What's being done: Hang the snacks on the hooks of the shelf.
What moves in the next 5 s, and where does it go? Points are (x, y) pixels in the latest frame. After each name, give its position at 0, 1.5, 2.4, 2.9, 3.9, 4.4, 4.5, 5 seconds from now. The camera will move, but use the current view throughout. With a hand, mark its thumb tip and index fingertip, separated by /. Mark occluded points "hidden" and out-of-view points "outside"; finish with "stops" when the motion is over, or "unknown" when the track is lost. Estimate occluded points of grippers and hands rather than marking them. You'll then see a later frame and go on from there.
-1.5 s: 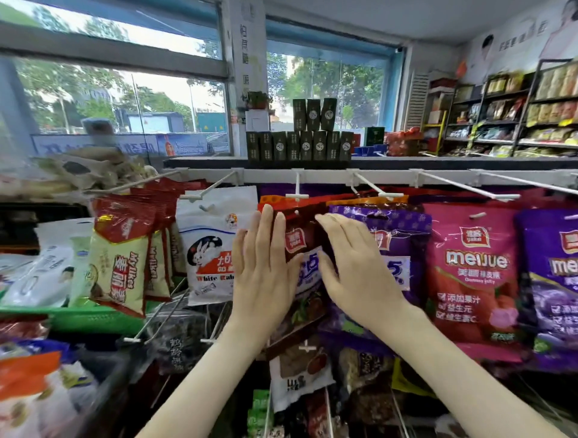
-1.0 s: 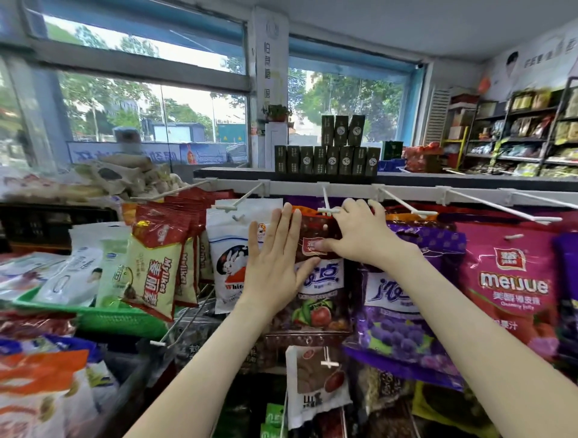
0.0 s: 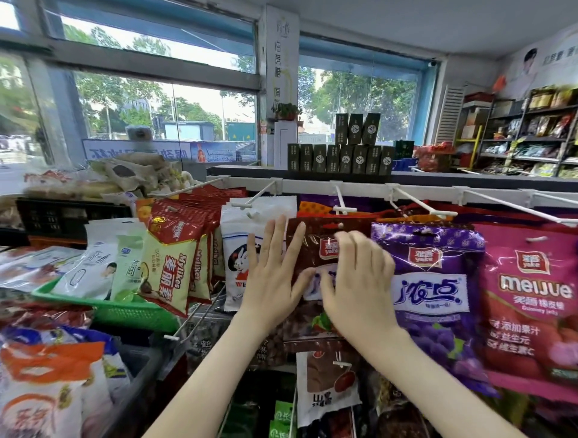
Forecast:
dark red plum candy bag: (321, 284) (328, 284) (328, 284) (328, 284) (324, 269) (329, 274) (327, 273) (323, 270)
White Rabbit candy bag: (248, 253) (259, 261) (262, 263) (257, 266) (253, 256) stops
left hand: (312, 261)/(299, 221) (249, 221)/(240, 178) (252, 209)/(252, 201) (241, 197)/(250, 205) (263, 275)/(252, 247) (341, 290)/(324, 251) (346, 281)/(319, 255) (360, 284)/(332, 228)
right hand: (325, 273)/(340, 234) (272, 217)/(270, 186) (266, 212)/(265, 203) (264, 208)/(262, 208) (308, 262)/(311, 226) (382, 291)/(388, 243) (381, 290)/(394, 243) (387, 282)/(397, 242)

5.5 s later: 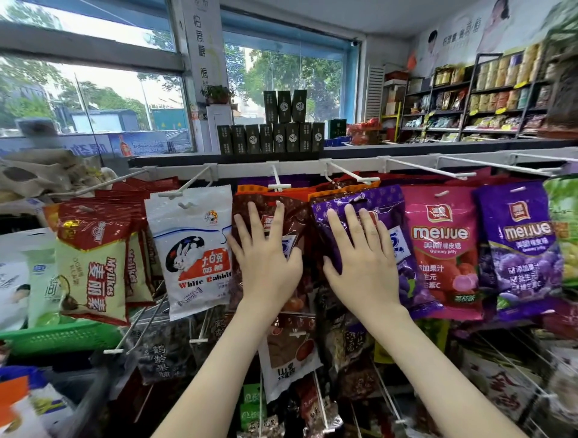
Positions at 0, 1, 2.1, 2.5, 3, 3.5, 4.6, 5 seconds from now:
dark red plum candy bag: (271, 251) (276, 251) (273, 253) (274, 255) (269, 253) (273, 259) (281, 259) (281, 259)
purple grape candy bag with white label: (370, 253) (368, 254) (364, 251) (366, 252) (363, 251) (361, 251) (357, 254) (357, 254)
purple Meijue gummy bag: (521, 248) (521, 248) (521, 248) (521, 248) (521, 248) (521, 248) (535, 235) (526, 233)
left hand: (295, 244)/(279, 199) (269, 227)/(243, 203) (310, 253)/(286, 215) (313, 262)/(282, 220) (294, 262)/(280, 219) (341, 260)/(316, 219) (494, 280)/(481, 230) (486, 261)/(475, 220)
right hand: (330, 257)/(337, 212) (295, 234)/(303, 215) (325, 252)/(339, 212) (334, 255)/(347, 216) (330, 267)/(342, 225) (365, 258)/(369, 221) (501, 269)/(502, 231) (492, 258)/(487, 229)

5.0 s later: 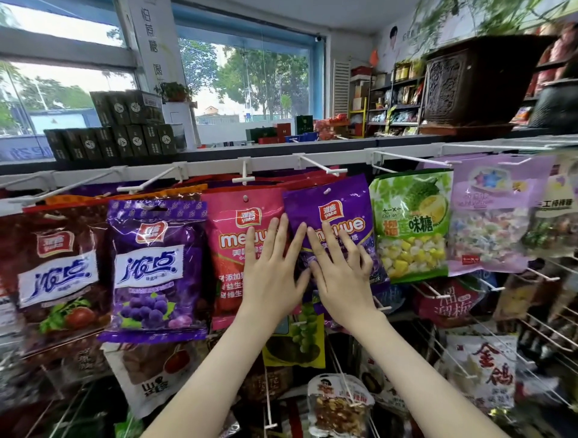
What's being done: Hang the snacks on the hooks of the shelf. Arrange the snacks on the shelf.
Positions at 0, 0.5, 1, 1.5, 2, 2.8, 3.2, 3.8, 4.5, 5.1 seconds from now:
left hand: (306, 265)/(298, 223) (309, 260)/(296, 224) (318, 277)/(299, 237) (282, 313)/(269, 268) outside unknown
right hand: (314, 261)/(315, 231) (323, 261)/(338, 225) (338, 280)/(364, 241) (293, 324)/(306, 279) outside unknown

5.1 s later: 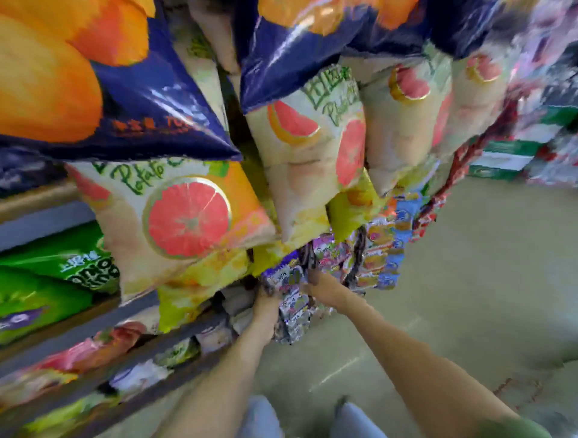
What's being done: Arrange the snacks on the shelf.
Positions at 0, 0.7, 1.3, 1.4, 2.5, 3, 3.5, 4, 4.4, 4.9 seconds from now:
left hand: (279, 289)/(276, 286) (274, 294)/(267, 289) (276, 299)/(264, 292) (280, 304)/(265, 306) (331, 277)/(312, 278) (359, 254)/(345, 244) (370, 256)/(364, 249) (342, 255)/(345, 262) (339, 257)/(345, 255) (347, 257)/(346, 254)
right hand: (298, 284)/(302, 285) (300, 297)/(293, 296) (298, 286)/(291, 280) (310, 284)/(301, 282) (366, 255)/(361, 253) (378, 238)/(377, 234) (379, 241)/(380, 237) (373, 247)/(373, 254) (376, 240)/(380, 234) (374, 246)/(378, 241)

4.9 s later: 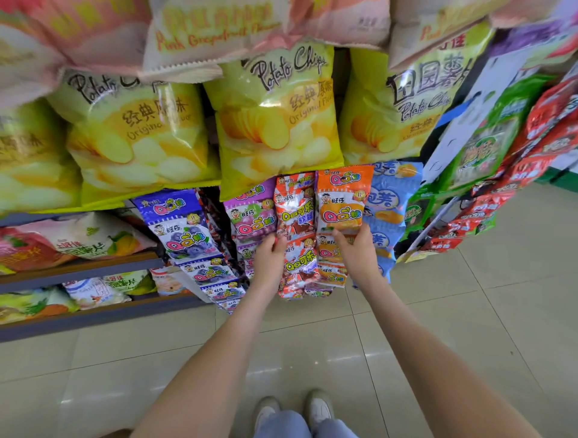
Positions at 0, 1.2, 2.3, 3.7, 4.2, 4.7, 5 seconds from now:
strip of red cola candy packets: (297, 235) (295, 225) (300, 225) (300, 231) (295, 232) (288, 233) (276, 238)
left hand: (286, 234)/(290, 231) (302, 214)/(296, 211) (299, 198)/(301, 221) (289, 249)/(292, 254) (279, 256)/(281, 266) (261, 284)/(261, 282) (136, 363)/(144, 359)
right hand: (335, 231)/(344, 228) (315, 221)/(356, 202) (325, 214)/(371, 184) (297, 240)/(308, 232) (310, 235)/(313, 238) (275, 278)/(284, 275) (147, 348)/(163, 336)

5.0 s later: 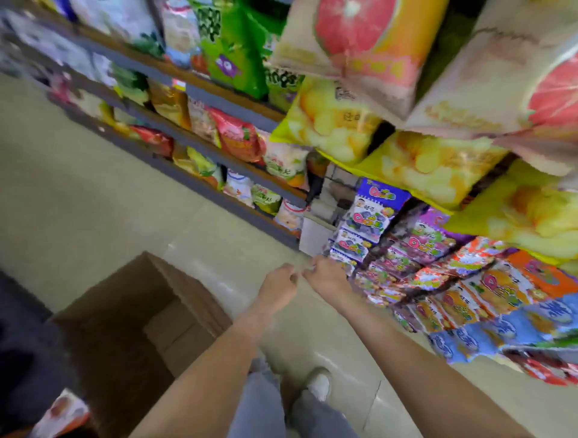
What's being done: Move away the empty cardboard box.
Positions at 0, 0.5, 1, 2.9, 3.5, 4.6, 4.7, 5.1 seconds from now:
empty cardboard box: (144, 343) (144, 343) (164, 318) (143, 259) outside outside outside outside
left hand: (292, 272)/(292, 272) (139, 343)/(139, 341) (141, 362)/(123, 355) (101, 315)/(69, 290) outside outside outside outside
right hand: (305, 270)/(311, 268) (165, 324)/(181, 301) (210, 288)/(193, 266) (184, 235)/(179, 226) (30, 141)/outside outside outside outside

